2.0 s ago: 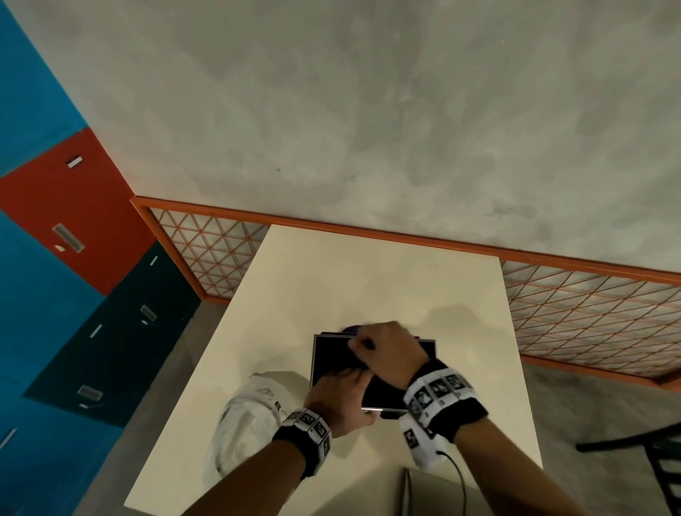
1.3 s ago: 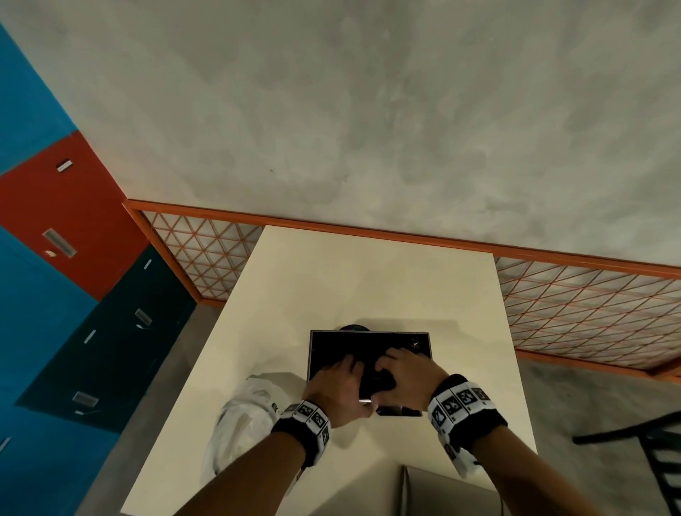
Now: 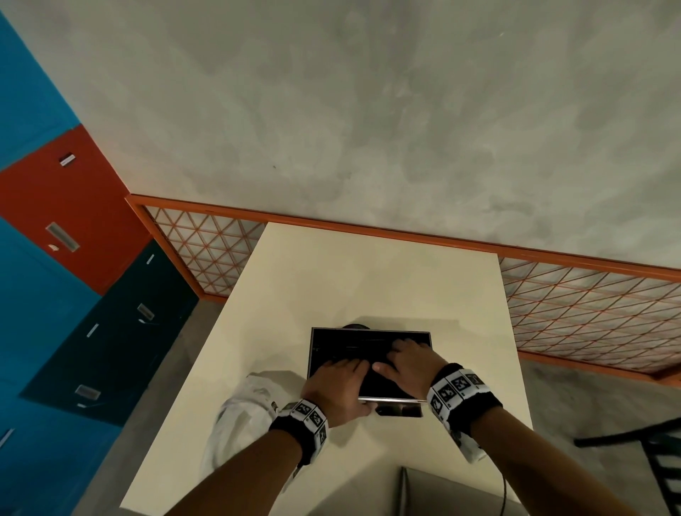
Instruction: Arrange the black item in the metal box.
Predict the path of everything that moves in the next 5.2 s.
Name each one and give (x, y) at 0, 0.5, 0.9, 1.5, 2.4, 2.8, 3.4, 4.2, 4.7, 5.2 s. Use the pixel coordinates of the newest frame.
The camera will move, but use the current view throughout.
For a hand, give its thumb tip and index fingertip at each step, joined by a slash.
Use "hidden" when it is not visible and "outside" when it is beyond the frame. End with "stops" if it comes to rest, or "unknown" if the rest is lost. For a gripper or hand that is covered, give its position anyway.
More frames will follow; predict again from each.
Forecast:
left hand: (374, 401)/(367, 372) (374, 405)/(368, 372) (371, 403)/(363, 376) (374, 408)/(366, 380) (371, 361)/(366, 339) (372, 382)/(360, 375) (359, 410)/(361, 391) (361, 419)/(365, 384) (361, 402)/(365, 385) (340, 364)/(356, 359)
right hand: (376, 362)/(390, 364) (380, 411)/(377, 370) (381, 407)/(383, 371) (386, 414)/(383, 379) (389, 361)/(387, 341) (375, 395)/(376, 378) (382, 421)/(374, 393) (393, 393)/(401, 399) (372, 378)/(390, 379) (367, 377)/(391, 384)

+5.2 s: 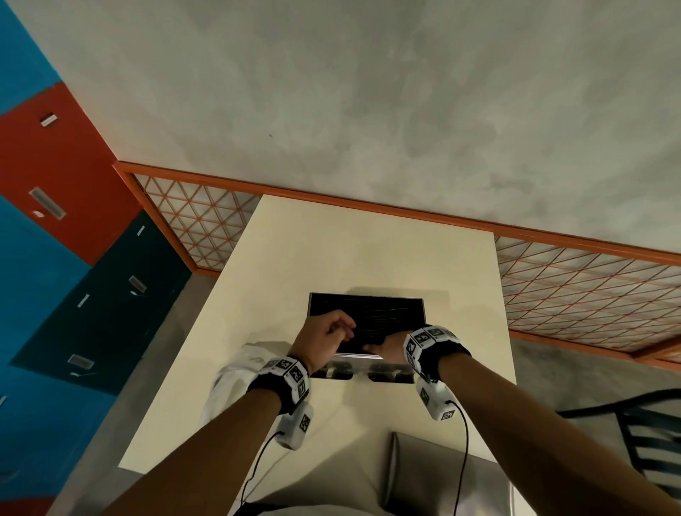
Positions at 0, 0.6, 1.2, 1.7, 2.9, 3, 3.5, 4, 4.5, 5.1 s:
bunch of black straws: (368, 325) (368, 323) (365, 322) (372, 323) (369, 322) (369, 322) (367, 334) (366, 348) stops
left hand: (336, 334)/(352, 330) (346, 335)/(355, 329) (368, 362)/(368, 339) (368, 328)/(363, 315) (346, 336)/(358, 316) (356, 344)/(359, 333) (347, 380)/(350, 365) (346, 393)/(354, 367) (347, 390)/(355, 371) (347, 385)/(352, 368)
right hand: (362, 348)/(385, 355) (362, 346)/(382, 353) (379, 368)/(381, 352) (397, 324)/(402, 315) (382, 365)/(375, 341) (381, 364)/(374, 341) (380, 392)/(371, 372) (374, 399)/(362, 369) (372, 399)/(364, 377) (374, 389)/(364, 367)

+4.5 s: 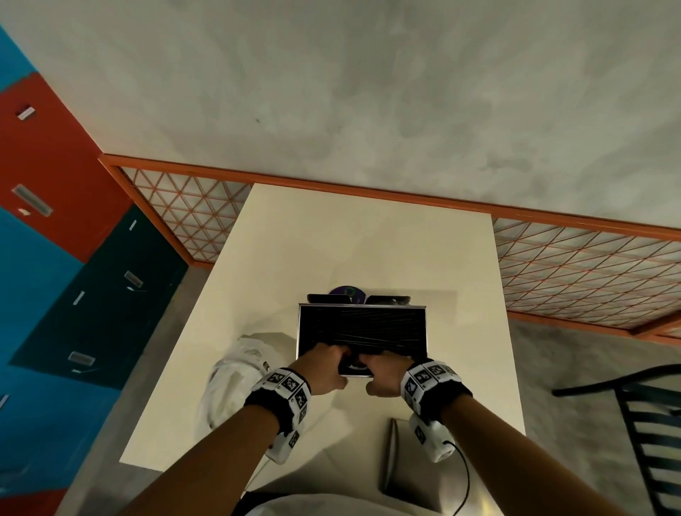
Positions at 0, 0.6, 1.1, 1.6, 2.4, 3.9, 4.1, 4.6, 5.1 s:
bunch of black straws: (362, 337) (362, 334) (362, 330) (361, 315) (361, 308) stops
left hand: (344, 379)/(351, 359) (344, 374)/(349, 357) (342, 377)/(346, 360) (348, 367)/(345, 353) (371, 363)/(358, 349) (372, 324)/(356, 304) (362, 326)/(350, 315) (363, 326)/(355, 298) (366, 330)/(356, 315)
right hand: (369, 387)/(360, 365) (371, 378)/(360, 355) (360, 383)/(356, 369) (363, 363)/(359, 354) (371, 336)/(362, 323) (370, 274)/(390, 285) (378, 285)/(392, 295) (376, 303)/(377, 292) (377, 325)/(380, 318)

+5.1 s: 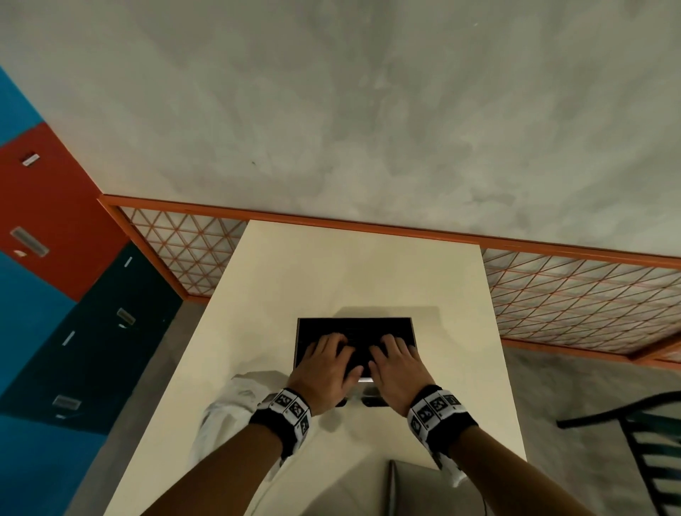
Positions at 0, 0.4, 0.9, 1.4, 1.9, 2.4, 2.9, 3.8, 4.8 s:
bunch of black straws: (358, 345) (356, 347) (358, 372) (357, 372) (357, 373) (357, 377) (357, 377) (356, 367) (358, 375)
left hand: (361, 368)/(351, 352) (364, 369)/(356, 337) (361, 412)/(358, 369) (364, 409)/(353, 369) (365, 409)/(352, 371) (366, 413)/(353, 375) (368, 409)/(353, 367) (358, 406)/(353, 388) (347, 418)/(350, 391)
right hand: (371, 362)/(375, 354) (366, 349)/(366, 344) (359, 366)/(349, 342) (358, 364)/(351, 345) (351, 358)/(347, 340) (349, 361)/(345, 342) (356, 366)/(349, 350) (369, 417)/(357, 388) (374, 424)/(358, 397)

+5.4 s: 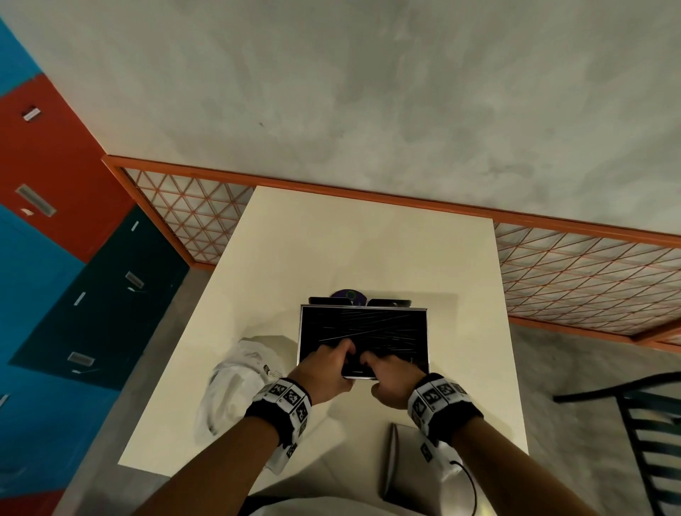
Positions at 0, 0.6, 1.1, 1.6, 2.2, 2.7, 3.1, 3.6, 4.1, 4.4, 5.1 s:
rectangular metal box: (364, 343) (364, 343) (364, 343) (364, 343) (364, 343) (364, 343) (364, 343) (370, 308) (368, 302) (369, 314) (363, 315)
bunch of black straws: (364, 340) (364, 337) (364, 332) (363, 338) (363, 313) (362, 311) (362, 312) (365, 293) (366, 312) (368, 317) (362, 314)
left hand: (354, 380)/(355, 356) (352, 376)/(354, 347) (352, 373)/(354, 340) (351, 381)/(352, 349) (350, 356)/(341, 344) (360, 323)/(351, 314) (349, 329)/(348, 322) (308, 299)/(302, 300) (302, 313)/(301, 310) (309, 319)/(308, 315) (306, 318)/(304, 320)
right hand: (376, 385)/(361, 362) (375, 381)/(361, 357) (371, 379)/(358, 349) (369, 385)/(364, 363) (370, 363)/(366, 352) (365, 315)/(361, 299) (369, 333)/(368, 322) (424, 305)/(427, 311) (430, 323)/(433, 316) (431, 335)/(431, 329) (423, 325)/(426, 319)

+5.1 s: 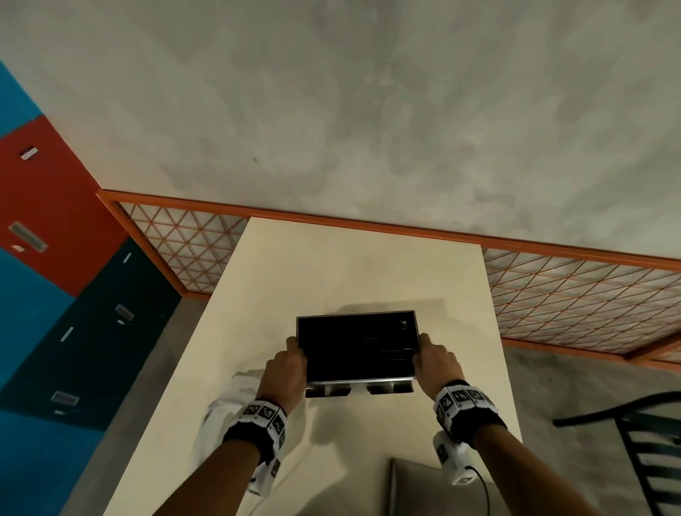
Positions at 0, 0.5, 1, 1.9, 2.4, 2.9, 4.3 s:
rectangular metal box: (359, 352) (368, 330) (363, 353) (364, 352) (365, 353) (361, 356) (361, 364)
bunch of black straws: (358, 346) (367, 338) (363, 344) (365, 338) (366, 340) (360, 343) (358, 361)
left hand: (302, 352)/(300, 353) (304, 338)/(301, 327) (307, 348)/(303, 343) (313, 335)/(300, 341) (313, 335)/(300, 342) (313, 337)/(301, 345) (310, 355)/(304, 353)
right hand: (419, 356)/(421, 349) (428, 347)/(432, 341) (418, 347)/(427, 347) (332, 355)/(340, 359) (340, 337)/(343, 319) (387, 328)/(401, 328) (392, 333)/(392, 346)

